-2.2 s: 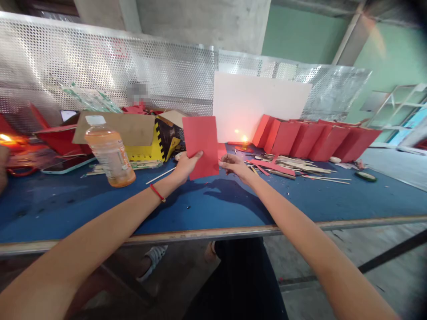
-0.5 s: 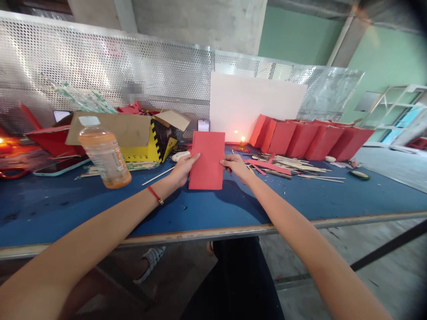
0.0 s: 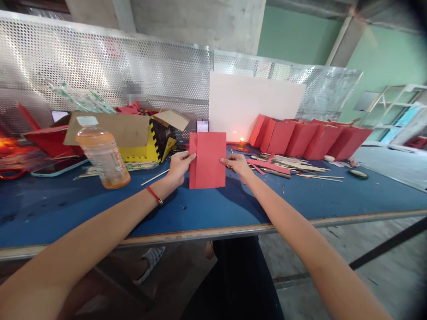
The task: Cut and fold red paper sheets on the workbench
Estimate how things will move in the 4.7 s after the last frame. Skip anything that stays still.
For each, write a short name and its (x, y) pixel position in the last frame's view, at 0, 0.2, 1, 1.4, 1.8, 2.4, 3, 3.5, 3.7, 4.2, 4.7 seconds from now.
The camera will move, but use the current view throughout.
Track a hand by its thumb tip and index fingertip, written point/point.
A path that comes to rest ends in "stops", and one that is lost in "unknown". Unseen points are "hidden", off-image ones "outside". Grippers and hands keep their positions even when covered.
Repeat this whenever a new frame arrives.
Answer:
stack of red paper sheets: (209, 160) (209, 161) (209, 161) (210, 159) (211, 163) (210, 164) (209, 163) (209, 162) (214, 165) (237, 146) (212, 161)
left hand: (200, 153)/(197, 153) (198, 153)/(196, 152) (202, 156)/(197, 153) (196, 154)/(186, 140) (200, 153)/(201, 157) (202, 156)/(198, 158) (196, 150)/(193, 154) (202, 155)/(198, 155) (204, 159)/(200, 157) (199, 158)/(197, 154) (197, 145)/(205, 154)
right hand: (219, 159)/(226, 164) (218, 160)/(226, 164) (217, 162)/(218, 162) (219, 159)/(220, 159) (219, 161)/(220, 159) (219, 160)/(222, 162) (243, 152)/(238, 145) (225, 149)/(221, 158) (221, 156)/(223, 158) (242, 143)/(242, 144) (221, 156)/(221, 153)

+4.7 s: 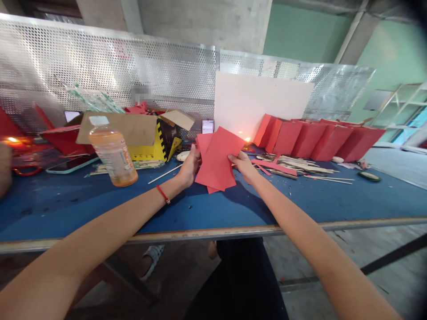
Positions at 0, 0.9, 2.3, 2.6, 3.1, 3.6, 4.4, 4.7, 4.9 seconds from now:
stack of red paper sheets: (218, 160) (215, 147) (217, 160) (244, 134) (248, 131) (225, 163) (204, 184) (203, 184) (202, 188)
narrow red paper strip: (228, 162) (228, 162) (228, 162) (228, 162) (228, 162) (228, 162) (228, 162) (222, 161) (212, 161)
left hand: (203, 145)/(211, 153) (205, 149)/(179, 126) (209, 152)/(207, 155) (219, 164)/(214, 158) (188, 178)/(192, 172) (188, 170)/(187, 165) (200, 191)/(208, 187) (200, 191)/(208, 187) (198, 188)/(207, 185)
right hand: (227, 156)/(227, 153) (228, 155)/(231, 153) (227, 159)/(231, 157) (252, 143)/(252, 143) (257, 138)/(257, 140) (237, 162)/(238, 164) (207, 166)/(204, 155) (208, 164)/(207, 162) (210, 159)/(208, 162)

